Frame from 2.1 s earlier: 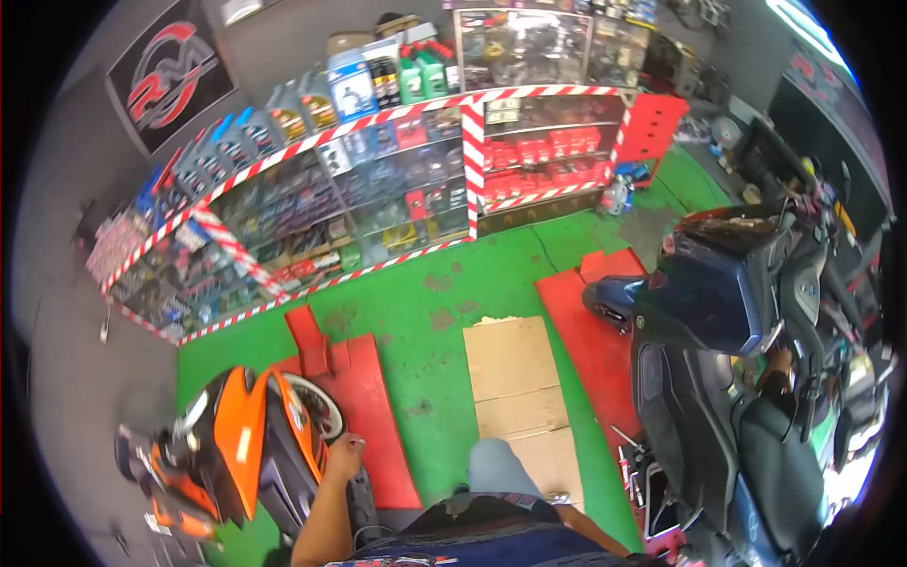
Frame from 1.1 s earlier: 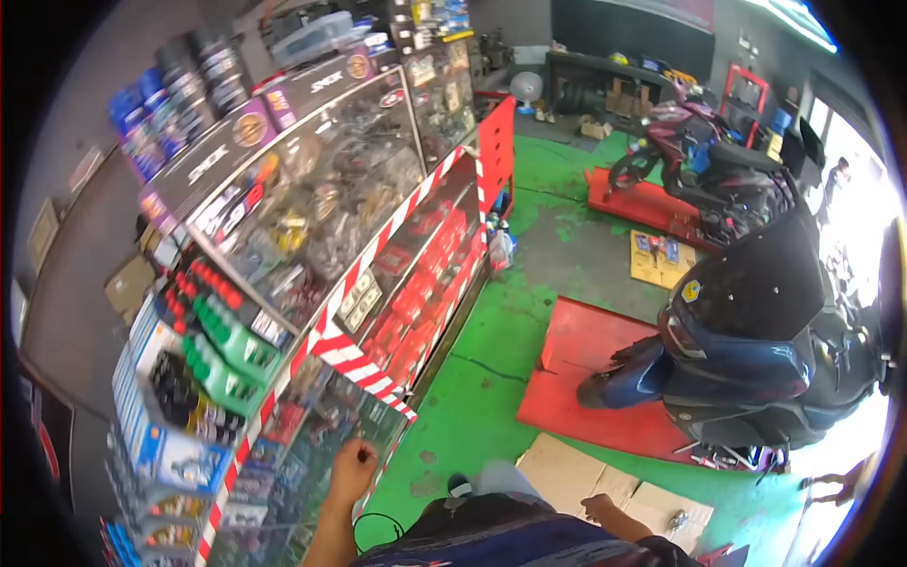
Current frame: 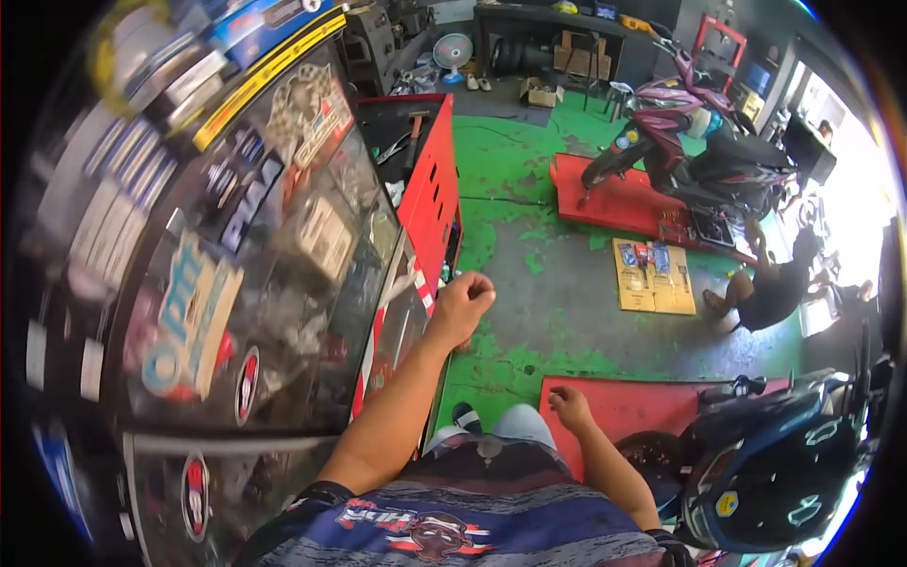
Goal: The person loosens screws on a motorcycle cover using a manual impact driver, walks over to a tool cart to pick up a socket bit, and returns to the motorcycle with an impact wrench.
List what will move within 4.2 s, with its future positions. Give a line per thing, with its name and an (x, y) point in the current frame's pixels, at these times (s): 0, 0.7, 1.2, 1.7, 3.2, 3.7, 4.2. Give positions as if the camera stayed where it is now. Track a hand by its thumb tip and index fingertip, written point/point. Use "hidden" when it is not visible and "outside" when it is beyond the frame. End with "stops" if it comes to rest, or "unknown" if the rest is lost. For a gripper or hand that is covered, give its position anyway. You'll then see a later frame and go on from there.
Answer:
left hand: (492, 294)/(488, 291) (410, 154)/(407, 157) (388, 163)/(383, 161) (380, 174)/(367, 175) stops
right hand: (553, 392)/(554, 389) (511, 156)/(508, 157) (412, 106)/(408, 104) (321, 152)/(316, 156) (318, 170)/(317, 170) (311, 169)/(307, 174) (318, 172)/(306, 174)

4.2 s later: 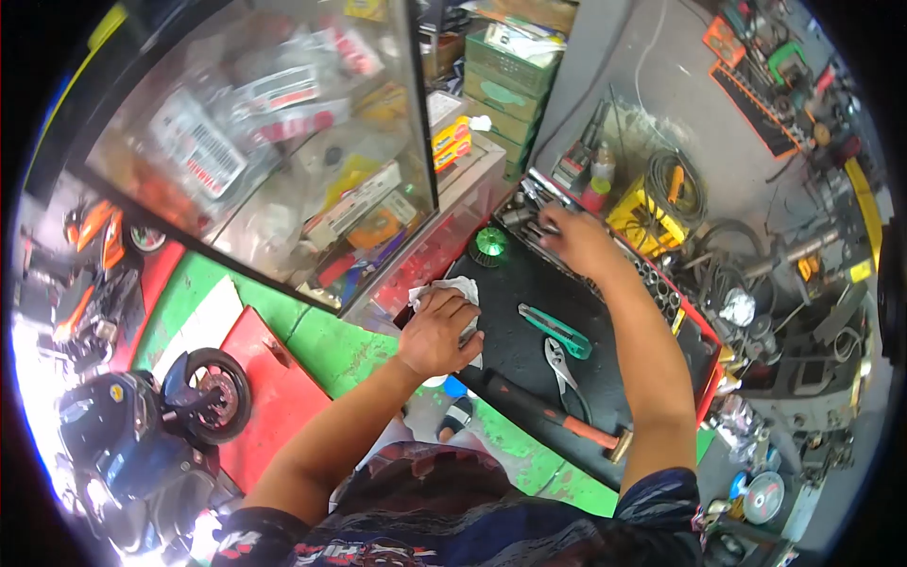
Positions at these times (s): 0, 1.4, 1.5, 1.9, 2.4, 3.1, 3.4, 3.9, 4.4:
dark socket bit: (544, 227) (180, 372) (167, 358) (142, 271) (119, 249) (92, 283) (83, 300) (74, 349) (72, 365)
slim steel socket extension: hidden (163, 333) (192, 310) (184, 229) (140, 244) (110, 256) (103, 259) (91, 298) (84, 330)
left hand: (477, 335)/(476, 312) (180, 373)/(186, 377) (170, 355)/(175, 366) (143, 262)/(151, 266) (119, 246)/(121, 245) (91, 278)/(93, 280) (82, 294)/(84, 297) (73, 346)/(74, 349) (71, 362)/(73, 365)
right hand: (549, 242)/(547, 219) (168, 354)/(166, 341) (190, 323)/(196, 310) (181, 226)/(188, 234) (186, 205)/(194, 202) (157, 214)/(161, 212) (103, 262)/(105, 261) (101, 284)/(102, 284) (86, 329)/(87, 330)

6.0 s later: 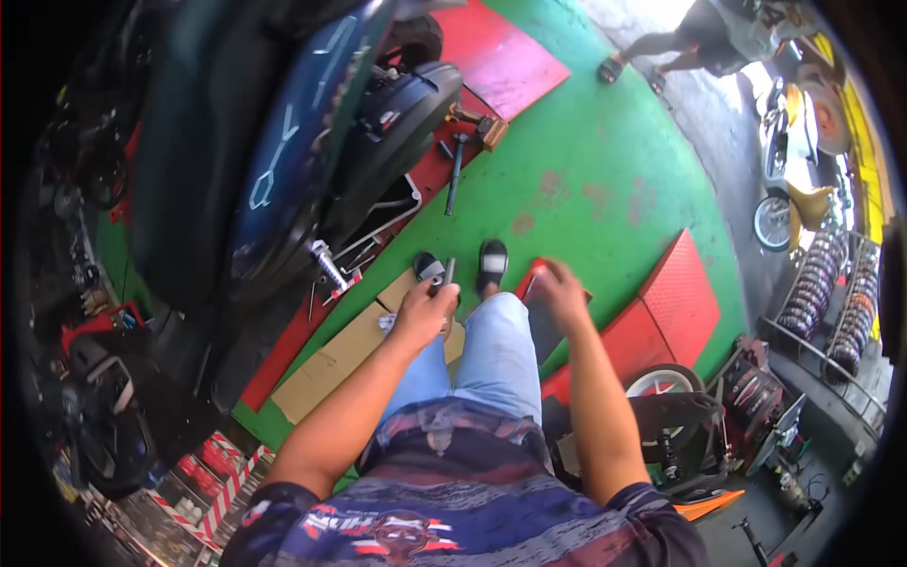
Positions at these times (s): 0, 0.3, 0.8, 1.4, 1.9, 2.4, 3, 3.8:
red stool with black seat: (544, 315) (550, 317) (543, 321) (474, 308) (483, 296) (483, 296) (483, 296) hidden
yellow and black cordless impact wrench: (473, 122) (473, 122) (473, 122) (473, 122) (473, 122) (463, 115) (461, 117) (570, 200)
dark socket bit: (434, 286) (423, 259) (431, 225) (438, 214) (423, 246) (431, 176) (425, 165) (468, 221)
slim steel socket extension: (449, 274) (435, 256) (440, 225) (445, 205) (427, 238) (425, 169) (435, 158) hidden
left hand: (456, 292)/(456, 302) (437, 258)/(435, 270) (440, 226)/(438, 235) (447, 212)/(440, 222) (431, 247)/(426, 255) (435, 172)/(432, 179) (432, 165)/(429, 169) (444, 214)/(456, 209)
right hand: (538, 280)/(543, 266) (589, 298)/(588, 321) (576, 309)/(571, 321) (565, 310)/(574, 316) (486, 139)/(491, 127) (461, 123)/(468, 111) (460, 124)/(464, 115) (569, 211)/(564, 179)

